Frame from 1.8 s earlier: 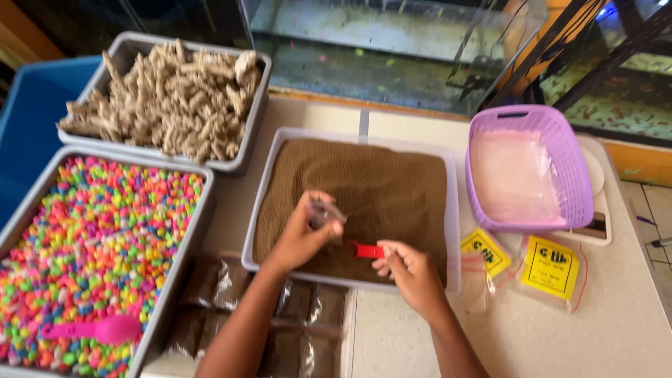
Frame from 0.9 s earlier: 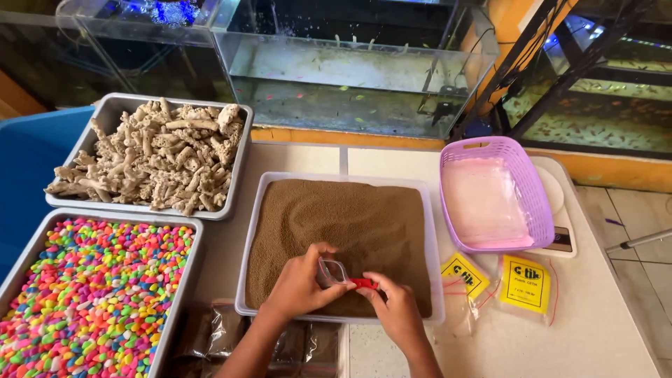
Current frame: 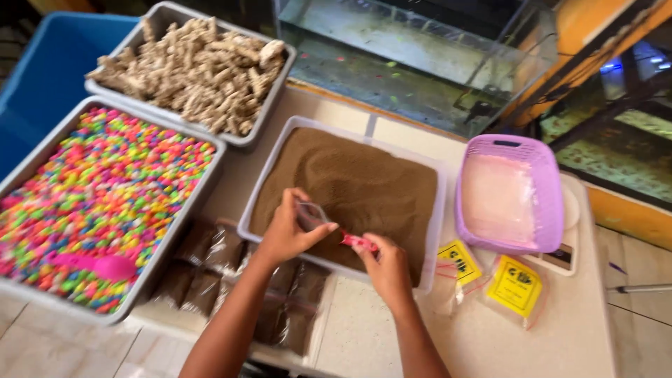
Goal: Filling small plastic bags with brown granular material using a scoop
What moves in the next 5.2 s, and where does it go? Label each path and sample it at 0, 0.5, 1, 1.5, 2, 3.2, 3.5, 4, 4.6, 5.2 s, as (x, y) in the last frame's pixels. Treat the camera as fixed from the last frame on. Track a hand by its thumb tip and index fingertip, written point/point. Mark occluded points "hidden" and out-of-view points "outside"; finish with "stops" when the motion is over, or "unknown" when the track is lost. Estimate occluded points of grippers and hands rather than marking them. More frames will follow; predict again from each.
red plastic scoop: (357, 242) (356, 237) (357, 238) (358, 233) (364, 227) (340, 225) (366, 220) (346, 239) (362, 225) (332, 228)
small zip bag of brown granules: (311, 216) (311, 223) (313, 229) (316, 229) (316, 226) (321, 228) (320, 220) (311, 220) (313, 222) (314, 229)
left hand: (331, 228)/(305, 201) (332, 236)/(309, 215) (331, 240)/(308, 212) (335, 243)/(319, 218) (335, 242)/(319, 210) (331, 256)/(328, 221) (327, 249)/(326, 219) (331, 245)/(315, 206) (332, 238)/(324, 211) (333, 250)/(326, 208)
right hand: (358, 246)/(364, 234) (359, 247)/(364, 232) (362, 246)/(366, 232) (362, 243)/(369, 230) (372, 244)/(382, 230) (362, 239)/(359, 232) (378, 236)/(385, 226) (349, 249)/(352, 237) (369, 240)/(377, 227) (345, 238)/(346, 223)

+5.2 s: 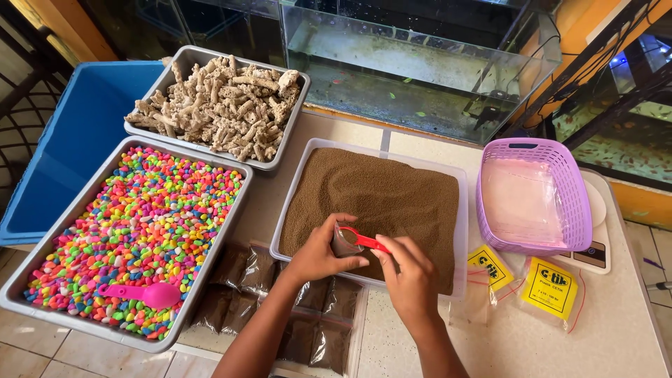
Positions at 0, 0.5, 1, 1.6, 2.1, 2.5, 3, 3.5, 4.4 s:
red plastic scoop: (364, 240) (388, 235) (381, 254) (386, 249) (383, 233) (366, 237) (365, 235) (384, 231) (374, 254)
left hand: (365, 263)/(356, 222) (358, 260)/(353, 218) (355, 246)/(354, 215) (356, 245)/(351, 220) (359, 249)/(357, 222) (360, 251)/(358, 221) (356, 261)/(359, 214) (354, 258)/(356, 224) (353, 255)/(349, 215)
right hand: (378, 250)/(377, 236) (399, 251)/(410, 239) (389, 264)/(390, 253) (393, 259)/(397, 248) (390, 248)/(398, 233) (375, 251)/(381, 235) (385, 246)/(382, 235) (402, 246)/(407, 235) (381, 261)/(384, 251)

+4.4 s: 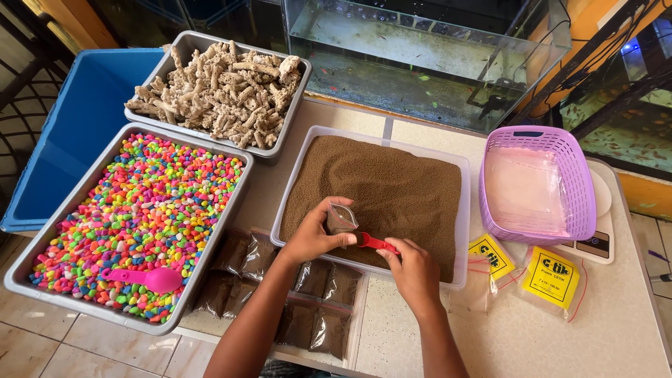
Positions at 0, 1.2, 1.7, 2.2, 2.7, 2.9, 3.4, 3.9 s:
red plastic scoop: (375, 243) (365, 223) (374, 225) (375, 228) (406, 226) (392, 241) (382, 237) (370, 234)
small zip bag of brown granules: (340, 219) (346, 224) (352, 229) (352, 231) (353, 227) (354, 229) (351, 235) (357, 244)
left hand: (354, 243)/(350, 204) (357, 245)/(358, 208) (356, 247)/(362, 219) (356, 244)/(364, 221) (356, 248)/(358, 214) (356, 251)/(359, 217) (359, 254)/(363, 228) (360, 245)/(362, 238)
right hand: (382, 250)/(385, 240) (378, 236)/(381, 220) (390, 239)/(393, 224) (395, 241)/(393, 229) (417, 239)/(424, 225) (399, 247)/(404, 235) (362, 239)/(360, 233) (364, 241)/(363, 238)

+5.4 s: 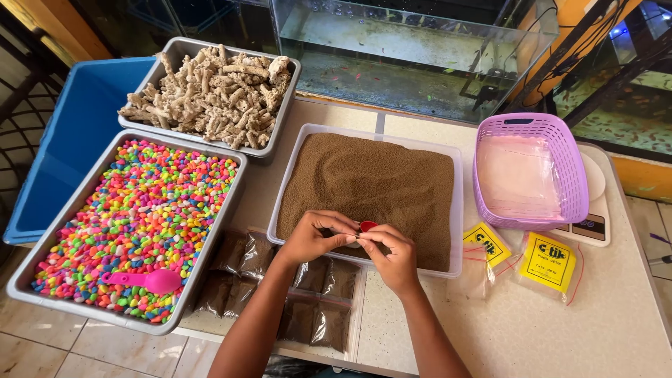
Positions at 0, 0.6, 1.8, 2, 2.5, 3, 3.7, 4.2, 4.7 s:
small zip bag of brown granules: (352, 239) (351, 241) (348, 239) (352, 235) (348, 232) (351, 222) (357, 229) (356, 226) (363, 215)
left hand: (356, 240)/(357, 236) (355, 241)/(356, 238) (354, 240)/(360, 229) (354, 258)/(362, 216) (352, 250)/(359, 210) (349, 234)/(349, 200) (357, 250)/(360, 214) (354, 244)/(355, 206) (335, 211)/(342, 193)
right hand: (361, 238)/(359, 236) (359, 239)/(359, 238) (360, 236)/(357, 236) (363, 234)/(364, 234) (361, 239)/(365, 227) (358, 240)/(372, 212) (359, 235)/(366, 219) (361, 239)/(373, 213) (368, 229)/(378, 214)

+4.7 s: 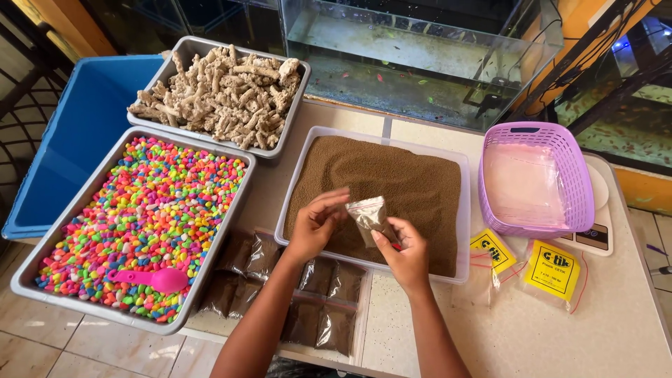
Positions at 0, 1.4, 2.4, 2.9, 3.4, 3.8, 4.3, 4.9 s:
empty clear zip bag: hidden hidden hidden hidden (487, 290) (497, 284) (486, 250) (394, 228)
left hand: (342, 214)/(350, 197) (281, 283)/(282, 264) (301, 279)/(296, 266) (301, 278)/(298, 259) (327, 280)/(328, 270) (332, 274)/(334, 263) (357, 247)/(358, 235) (379, 223)/(381, 216)
right hand: (375, 234)/(384, 218) (297, 281)/(302, 260) (373, 294)/(375, 284) (414, 302)/(415, 294) (479, 302)/(502, 295) (505, 312)/(511, 302) (494, 280)/(497, 267) (412, 233)/(407, 230)

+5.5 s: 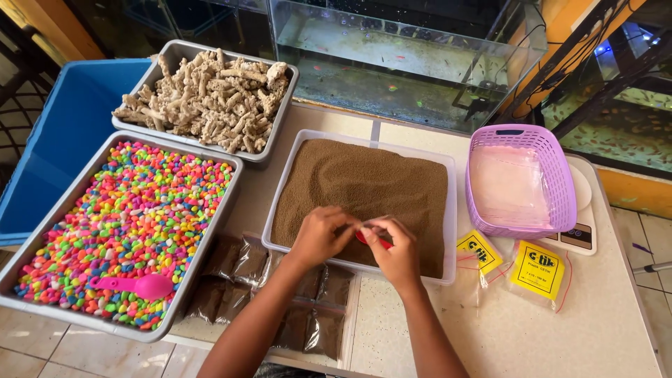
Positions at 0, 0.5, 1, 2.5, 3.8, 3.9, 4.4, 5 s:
empty clear zip bag: (362, 225) (360, 206) (372, 216) (374, 222) (367, 216) (376, 214) (366, 226) (359, 225)
left hand: (357, 227)/(357, 228) (364, 240)/(361, 231) (367, 244)/(357, 238) (357, 244)/(350, 245) (357, 242)/(352, 242) (359, 242)/(354, 240) (344, 218)/(336, 187) (340, 215)/(334, 195)
right hand: (361, 228)/(367, 225) (376, 233)/(370, 229) (363, 241)/(363, 242) (364, 244)/(364, 244) (367, 238)/(362, 231) (373, 236)/(367, 227) (374, 242)/(381, 226) (375, 242)/(379, 225)

